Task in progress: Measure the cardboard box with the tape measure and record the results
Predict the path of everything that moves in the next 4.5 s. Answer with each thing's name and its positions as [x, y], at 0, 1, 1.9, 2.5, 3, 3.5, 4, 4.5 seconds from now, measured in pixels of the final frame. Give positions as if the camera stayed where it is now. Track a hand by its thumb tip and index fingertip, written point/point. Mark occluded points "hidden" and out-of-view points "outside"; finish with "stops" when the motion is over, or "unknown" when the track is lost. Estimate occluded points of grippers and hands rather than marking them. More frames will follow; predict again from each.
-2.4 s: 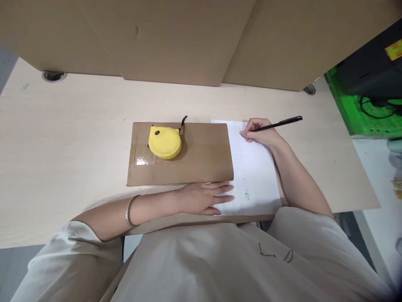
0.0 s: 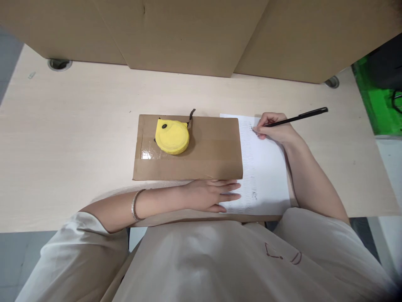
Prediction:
brown cardboard box: [189, 148] [189, 148] [189, 148] [189, 148] [189, 148] [189, 148] [192, 140] [178, 135]
yellow tape measure: [172, 136] [172, 136] [172, 136] [172, 136] [172, 136] [173, 135] [288, 98] [271, 104]
black pen: [291, 119] [291, 119] [291, 118] [280, 105] [255, 120] [258, 148] stops
left hand: [226, 211]/[237, 196] [227, 210]/[237, 196] [227, 211]/[237, 196] [226, 210]/[237, 196] [226, 208]/[237, 192] [183, 203]/[175, 201] [135, 127]/[139, 125] unknown
right hand: [243, 129]/[261, 129] [243, 129]/[261, 128] [243, 130]/[262, 129] [255, 112]/[272, 124] [250, 126]/[258, 135] [171, 150]/[176, 122] [264, 99]/[262, 106] [266, 92]/[242, 103]

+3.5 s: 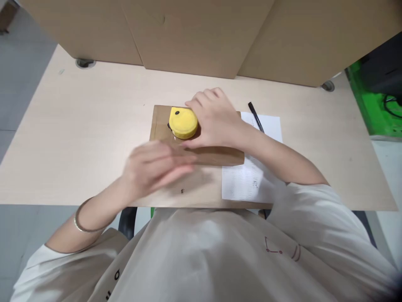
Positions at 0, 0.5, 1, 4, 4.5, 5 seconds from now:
brown cardboard box: [196, 141] [197, 136] [185, 129] [175, 132] [190, 145] [203, 155]
yellow tape measure: [183, 122] [284, 90] [269, 92] [219, 5] [239, 70] [195, 97]
left hand: [194, 171]/[185, 174] [148, 118]/[151, 116] unknown
right hand: [180, 138]/[185, 113] [264, 92]/[263, 100] [265, 82]/[245, 95] outside/[205, 18] [247, 36]/[231, 79] [178, 76]/[192, 96]

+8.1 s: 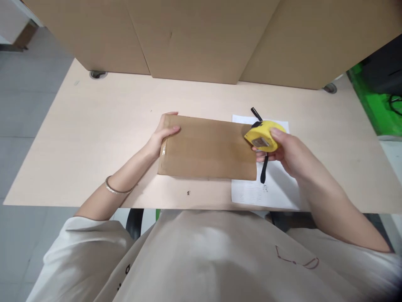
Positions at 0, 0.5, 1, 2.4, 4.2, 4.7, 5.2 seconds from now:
yellow tape measure: [264, 137] [206, 121] [183, 117] [230, 130] [193, 133] stops
black pen: [258, 116] [258, 116] [258, 116] [258, 116] [295, 119] [296, 121] [295, 122]
left hand: [179, 127]/[175, 116] [178, 141]/[167, 111] [181, 137]/[176, 113] [177, 138]/[161, 108] [264, 169]/[268, 168] unknown
right hand: [258, 126]/[252, 137] [191, 111]/[206, 120] [162, 108]/[184, 118] [222, 140]/[224, 123] [255, 125]/[270, 127] [253, 129]/[270, 130] [252, 130]/[270, 131]

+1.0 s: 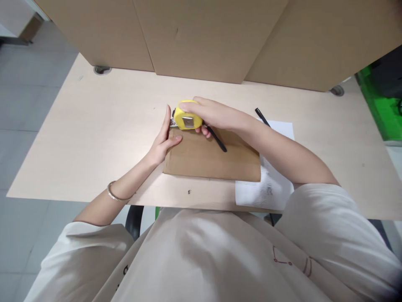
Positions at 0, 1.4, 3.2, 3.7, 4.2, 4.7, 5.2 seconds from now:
yellow tape measure: [187, 116] [235, 129] [198, 131] stops
black pen: [263, 118] [263, 118] [301, 120] stops
left hand: [184, 135]/[180, 111] [180, 136]/[165, 106] [267, 171]/[271, 170] unknown
right hand: [166, 106]/[188, 117] [226, 140]/[228, 122] [259, 125]/[274, 127] [257, 130]/[274, 131] stops

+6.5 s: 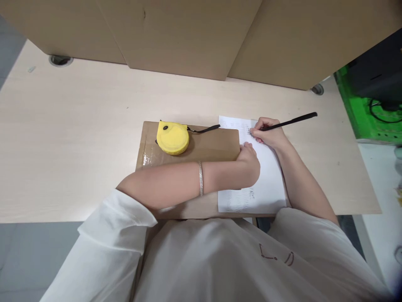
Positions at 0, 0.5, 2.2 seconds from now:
black pen: [285, 123] [284, 123] [247, 127]
left hand: [228, 180]/[254, 157] [228, 178]/[254, 158] [274, 178]/[274, 183]

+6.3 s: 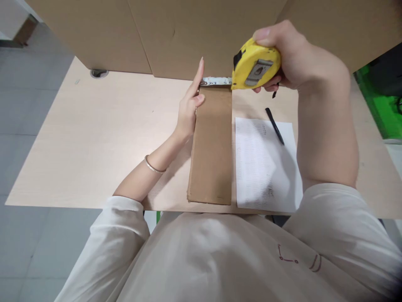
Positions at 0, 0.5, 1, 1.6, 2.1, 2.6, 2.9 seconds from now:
brown cardboard box: hidden hidden [190, 142] [212, 153] stops
yellow tape measure: [256, 65] [210, 59] [266, 65] [231, 102] [192, 106] [241, 106] [257, 112]
right hand: [246, 45]/[243, 68] [188, 55]/[211, 74] [258, 41]/[255, 61] [219, 85]/[227, 104] [177, 92]/[194, 106] [230, 98]/[237, 107] [246, 104]/[254, 112]

